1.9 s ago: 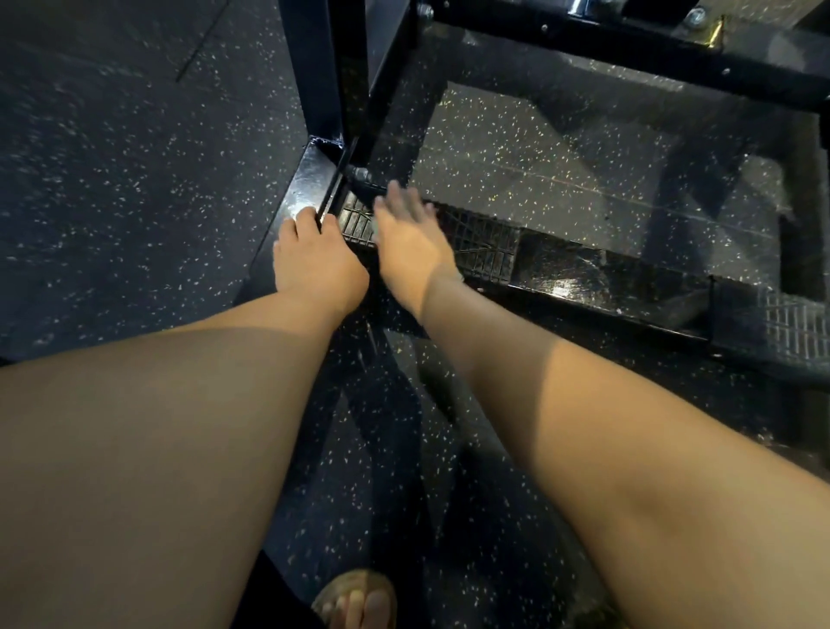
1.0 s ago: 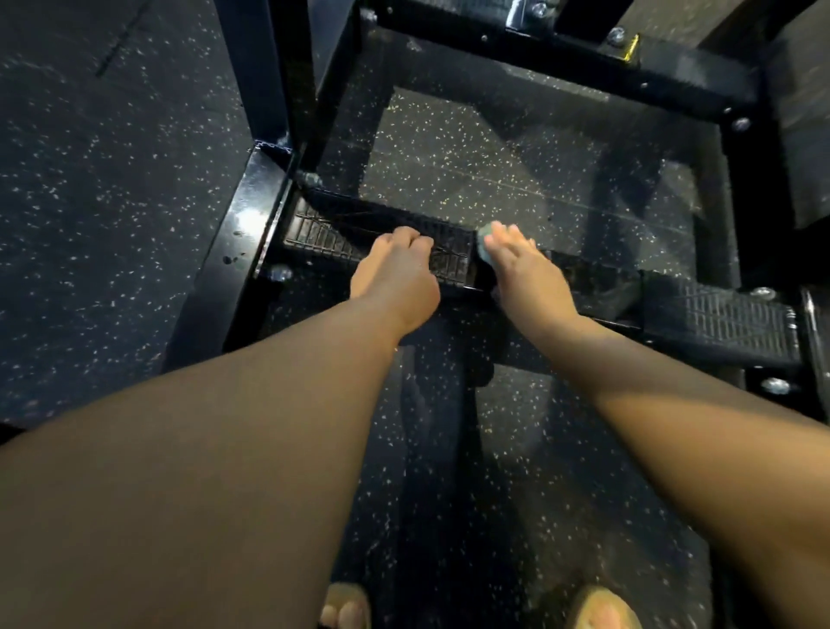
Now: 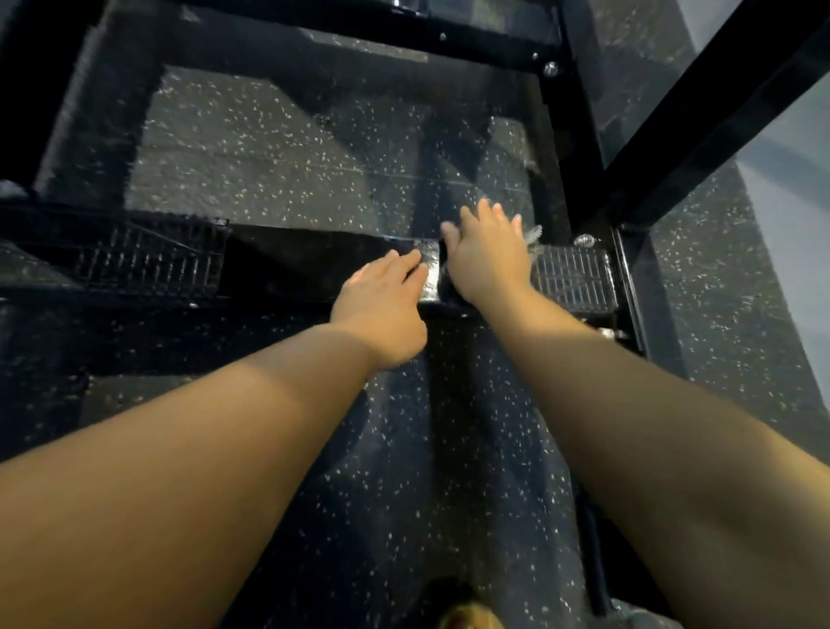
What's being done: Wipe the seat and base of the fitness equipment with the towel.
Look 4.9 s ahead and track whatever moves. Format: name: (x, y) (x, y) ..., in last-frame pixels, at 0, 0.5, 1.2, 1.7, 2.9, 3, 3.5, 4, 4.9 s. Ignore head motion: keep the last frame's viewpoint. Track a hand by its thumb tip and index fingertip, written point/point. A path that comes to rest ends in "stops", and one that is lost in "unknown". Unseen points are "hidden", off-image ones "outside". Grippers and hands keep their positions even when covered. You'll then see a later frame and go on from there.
blue-green towel with mesh trim: (529, 240) (479, 237) (501, 252) (516, 293) (539, 289) (525, 296) (551, 304) (524, 297) (500, 218)
left hand: (417, 305)/(426, 245) (415, 298)/(417, 243) (478, 309)/(475, 248) (468, 323)/(472, 250) (475, 316)/(479, 249) (474, 307)/(480, 245) (386, 304)/(371, 228) (366, 298)/(366, 230) (366, 302)/(362, 237)
right hand: (448, 221)/(469, 204) (442, 244)/(464, 209) (493, 265)/(510, 227) (518, 279)/(535, 239) (541, 246)/(564, 219) (521, 280)/(549, 241) (449, 270)/(482, 227) (439, 280)/(456, 234) (549, 191)/(546, 139)

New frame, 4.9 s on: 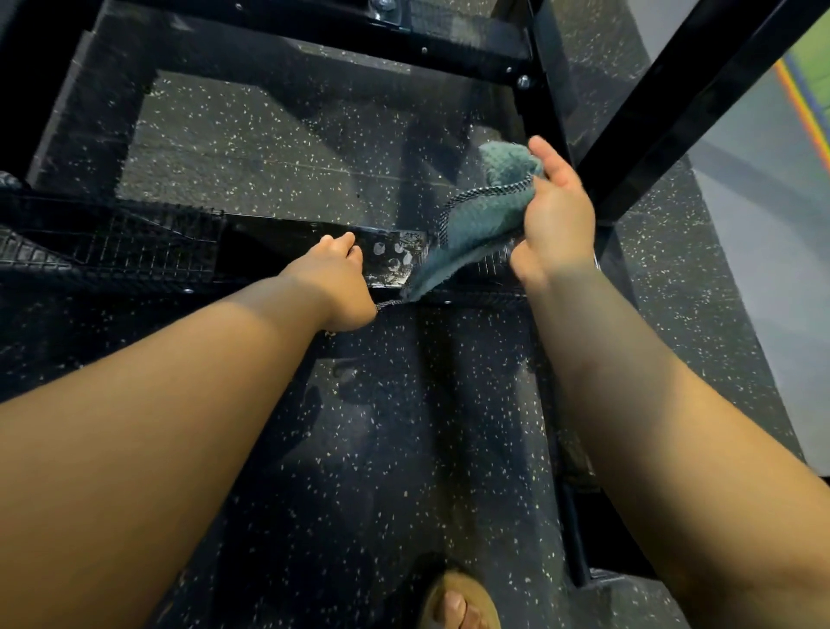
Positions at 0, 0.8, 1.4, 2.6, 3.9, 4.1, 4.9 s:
blue-green towel with mesh trim: (482, 214) (517, 255) (507, 250) (430, 251) (548, 252) (568, 285) (558, 263)
left hand: (360, 294)/(355, 235) (380, 305)/(354, 237) (322, 284)/(310, 224) (282, 269)/(267, 235) (503, 299)/(498, 259) (500, 297)/(497, 261) (487, 294)/(482, 255)
right hand: (525, 189)/(521, 143) (537, 273)/(523, 232) (517, 267)/(514, 237) (415, 266)/(436, 239) (558, 255)/(557, 221) (587, 311)/(569, 266) (573, 273)/(568, 243)

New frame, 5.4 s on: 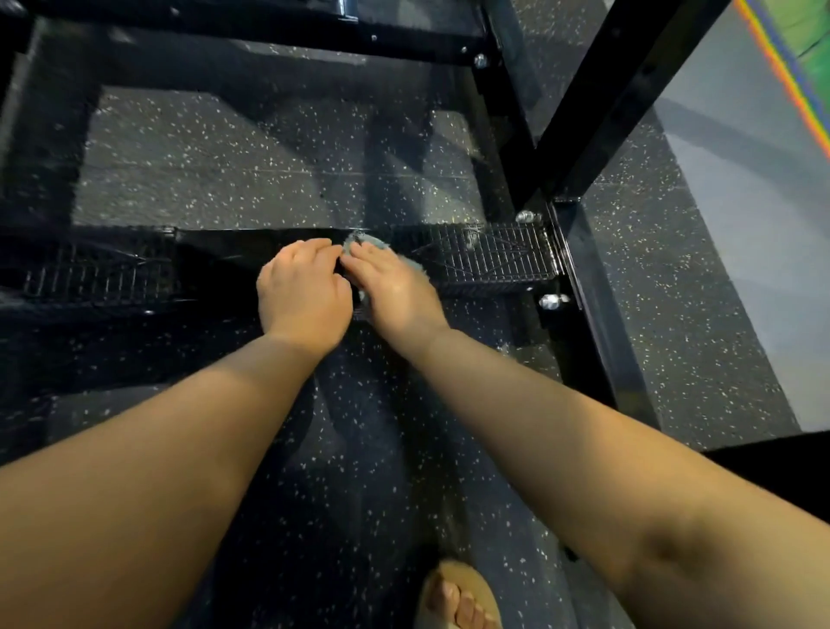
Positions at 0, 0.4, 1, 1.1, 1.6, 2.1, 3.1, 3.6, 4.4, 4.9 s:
blue-green towel with mesh trim: (371, 252) (425, 231) (256, 97) (208, 40) hidden hidden hidden hidden hidden hidden
left hand: (334, 268)/(335, 237) (355, 262)/(349, 238) (217, 2)/(231, 40) outside unknown
right hand: (368, 282)/(350, 255) (418, 264)/(415, 237) outside/(225, 35) outside unknown

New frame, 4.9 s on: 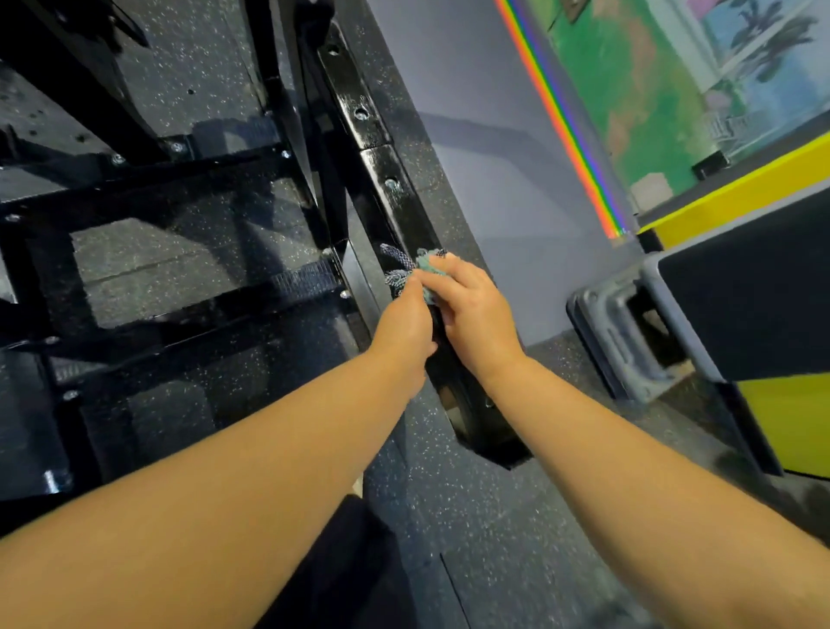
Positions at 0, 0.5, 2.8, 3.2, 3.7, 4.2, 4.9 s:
blue-green towel with mesh trim: (423, 272) (484, 407) (537, 470) outside hidden hidden hidden
left hand: (419, 275)/(433, 278) (467, 402)/(482, 403) (514, 495)/(535, 515) outside/(121, 568) unknown
right hand: (438, 296)/(418, 275) (507, 424)/(480, 397) (525, 466)/(518, 459) outside unknown

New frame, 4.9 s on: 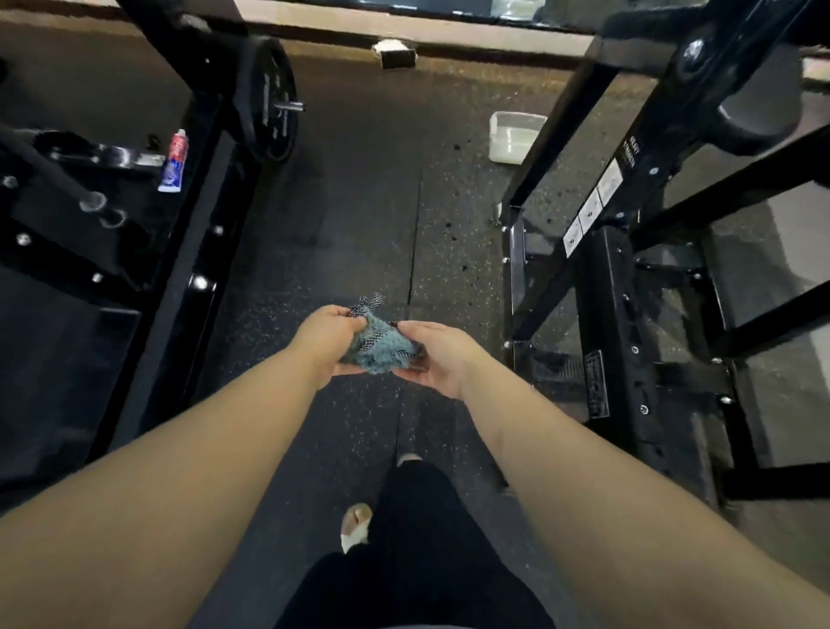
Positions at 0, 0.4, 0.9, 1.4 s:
blue-green towel with mesh trim: (380, 344) (419, 184) (396, 63) (484, 43)
left hand: (363, 322)/(356, 313) (403, 165)/(403, 164) (388, 50)/(388, 44) (481, 30)/(483, 29)
right hand: (396, 330)/(394, 332) (432, 173)/(432, 173) (409, 54)/(413, 60) (494, 44)/(496, 44)

